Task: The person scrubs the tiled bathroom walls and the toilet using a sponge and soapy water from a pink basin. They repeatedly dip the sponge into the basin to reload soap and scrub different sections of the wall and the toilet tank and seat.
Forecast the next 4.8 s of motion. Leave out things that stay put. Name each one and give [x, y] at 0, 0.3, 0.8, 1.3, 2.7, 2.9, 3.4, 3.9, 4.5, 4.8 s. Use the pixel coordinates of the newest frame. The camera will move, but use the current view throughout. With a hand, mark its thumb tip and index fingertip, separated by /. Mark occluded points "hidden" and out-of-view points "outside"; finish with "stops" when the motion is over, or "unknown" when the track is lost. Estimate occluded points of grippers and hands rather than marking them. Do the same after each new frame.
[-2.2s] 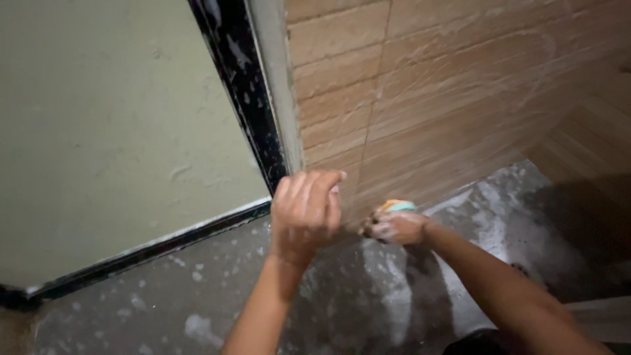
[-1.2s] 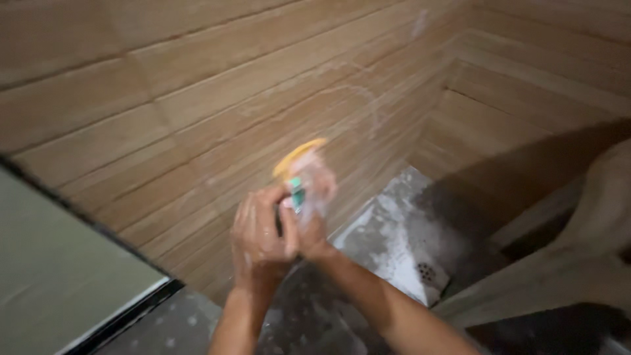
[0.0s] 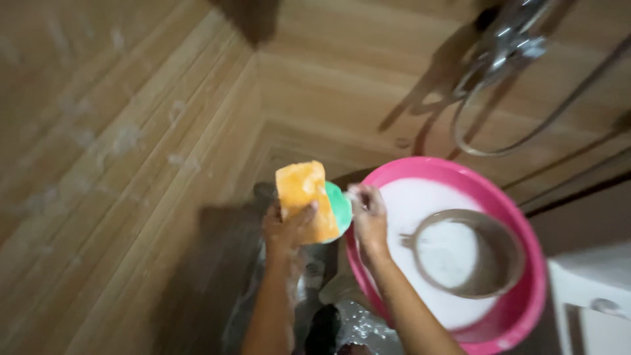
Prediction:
orange sponge with green scrubber: [312, 202] [333, 211] [328, 193] [336, 209] [355, 23] [364, 8] [380, 65] [414, 90] [335, 110] [434, 134]
left hand: [313, 205]/[299, 192] [334, 215]/[326, 199] [327, 196]/[324, 184] [332, 204]/[326, 200] [311, 86]/[319, 87] [304, 93]/[313, 91] [287, 84]/[297, 91] [314, 81]/[318, 88] [290, 130]/[299, 134] [337, 150]/[346, 147]
right hand: [354, 200]/[352, 197] [384, 242]/[378, 239] [379, 180]/[362, 187] [389, 223]/[378, 220] [367, 45]/[348, 30] [369, 55]/[343, 34] [362, 93]/[336, 74] [404, 101]/[394, 82] [327, 129]/[314, 113] [433, 148]/[439, 127]

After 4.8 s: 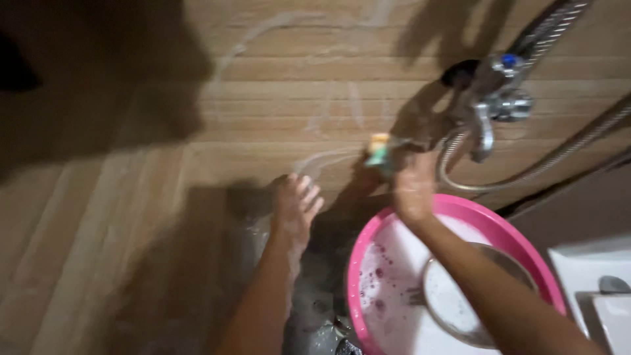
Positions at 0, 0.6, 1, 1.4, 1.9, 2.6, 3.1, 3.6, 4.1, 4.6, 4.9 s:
orange sponge with green scrubber: [383, 153] [462, 170] [431, 165] [211, 168] [222, 187] [338, 180] [468, 318] [457, 338] [553, 343] outside outside
brown plastic water dipper: [477, 294] [477, 294] [477, 294] [477, 294] [477, 294] [477, 294] [477, 294] [554, 334] outside outside outside
left hand: [290, 184]/[300, 175] [375, 187]/[367, 176] [313, 201]/[310, 202] [228, 218]/[233, 210] [208, 242]/[210, 239] [282, 209]/[283, 201] [421, 311]/[401, 285] [405, 311]/[394, 308] [491, 299]/[471, 294] outside outside
right hand: [386, 167]/[386, 145] [431, 178]/[458, 166] [425, 164]/[456, 160] [222, 197]/[199, 182] [235, 218]/[231, 214] [354, 213]/[343, 196] [476, 346]/[472, 312] [454, 341]/[455, 307] outside/[548, 323] outside outside

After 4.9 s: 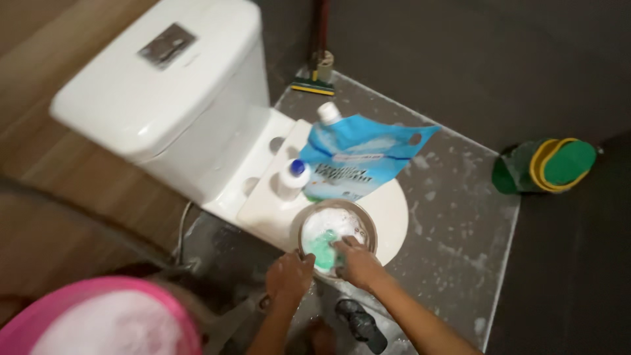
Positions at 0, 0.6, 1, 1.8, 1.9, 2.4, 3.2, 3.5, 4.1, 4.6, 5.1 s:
orange sponge with green scrubber: [325, 249] [357, 227] [278, 209] [78, 94] [71, 101] [232, 99] [194, 52] [235, 83] [230, 154] [156, 139] [175, 144]
brown plastic water dipper: [335, 238] [371, 228] [329, 236] stops
left hand: [311, 255]/[301, 263] [334, 236]/[328, 247] [220, 194]/[234, 199] [16, 114]/[30, 110] [28, 115]/[39, 107] [157, 114]/[150, 90] [176, 125]/[155, 94] [173, 123]/[159, 96] [161, 120]/[145, 93] [113, 170]/[125, 153] [147, 199]/[161, 190]
right hand: [331, 272]/[330, 242] [352, 233]/[363, 222] [295, 190]/[286, 188] [84, 109]/[68, 77] [94, 127]/[69, 94] [229, 83]/[241, 69] [182, 66]/[193, 44] [232, 70]/[238, 49] [229, 137]/[258, 126] [152, 162]/[145, 141] [180, 178]/[164, 169]

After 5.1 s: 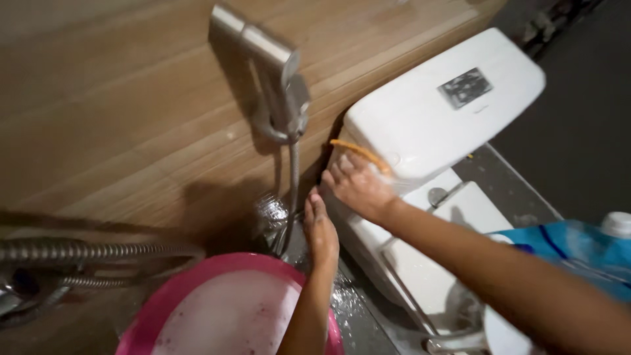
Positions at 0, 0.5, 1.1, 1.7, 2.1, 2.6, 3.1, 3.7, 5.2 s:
orange sponge with green scrubber: [359, 160] [386, 144] [408, 163] [407, 171] [431, 160] [404, 197] [445, 176] [428, 184] outside
blue liquid detergent pouch: [577, 254] [577, 254] [577, 254] [577, 254] [577, 254] [577, 254] [577, 254] [577, 254] outside
white bottle with blue cap: [496, 242] [496, 242] [496, 242] [496, 242] [496, 242] [496, 242] [496, 242] [496, 242] [489, 168]
left hand: [315, 199]/[315, 191] [319, 177]/[321, 174] [357, 177]/[333, 158] [432, 122]/[410, 80] [433, 130]/[404, 88] [450, 136]/[416, 90] [441, 138]/[388, 92] [356, 211]/[334, 184] [527, 122]/[489, 95]
right hand: [348, 192]/[336, 176] [372, 180]/[358, 160] [386, 183]/[366, 169] [427, 161]/[438, 146] [448, 156]/[434, 143] [410, 186]/[395, 172] [445, 187]/[444, 167] [404, 196]/[416, 182] outside

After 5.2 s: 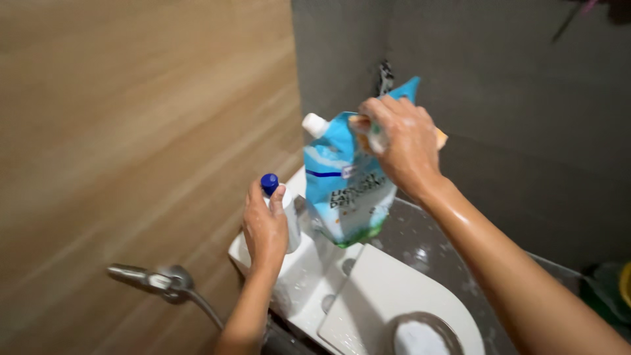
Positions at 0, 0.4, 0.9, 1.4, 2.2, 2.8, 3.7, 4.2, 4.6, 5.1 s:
orange sponge with green scrubber: [385, 135] [334, 118] [355, 195] outside outside outside [419, 288] [395, 285] [337, 279] [320, 261]
brown plastic water dipper: [424, 337] [424, 337] [424, 337] outside outside outside outside outside hidden hidden
blue liquid detergent pouch: [350, 177] [291, 165] [290, 160] [290, 160] hidden hidden hidden hidden hidden hidden
white bottle with blue cap: [282, 215] [262, 200] stops
left hand: [281, 188]/[265, 182] [265, 180]/[246, 171] [289, 212]/[245, 195] outside/[362, 351] outside outside [425, 295]/[408, 273] [325, 283]/[322, 268] [310, 277]/[305, 258] [301, 261]/[294, 245]
right hand: [357, 132]/[365, 121] [300, 112]/[306, 104] [351, 187]/[364, 180] outside outside outside [406, 305]/[404, 294] [387, 290]/[387, 275] [341, 283]/[334, 274] [324, 265]/[321, 255]

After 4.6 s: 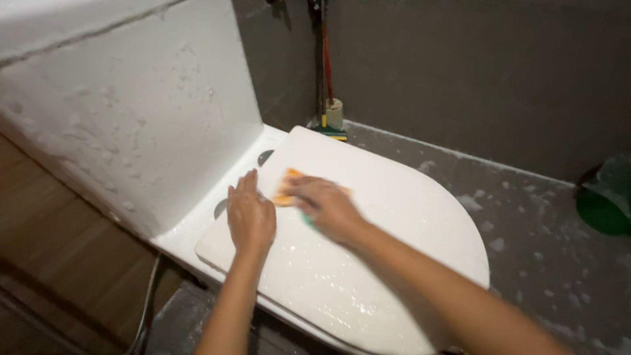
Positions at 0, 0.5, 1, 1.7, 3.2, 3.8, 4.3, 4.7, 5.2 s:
orange sponge with green scrubber: [300, 193] [274, 174] [261, 159] [160, 74] [154, 167] [168, 192] [192, 204] [200, 179] [304, 143]
left hand: [258, 194]/[252, 171] [239, 169]/[230, 152] [214, 166]/[208, 157] [120, 161]/[93, 161] [122, 203]/[124, 198] [102, 238]/[114, 225] [137, 207]/[147, 195] [124, 202]/[128, 188] [264, 174]/[254, 161]
right hand: [305, 198]/[295, 188] [280, 179]/[277, 168] [245, 168]/[245, 163] [144, 73]/[175, 42] [148, 194]/[139, 178] [175, 221]/[172, 212] [202, 221]/[175, 203] [185, 192]/[177, 185] [281, 152]/[282, 145]

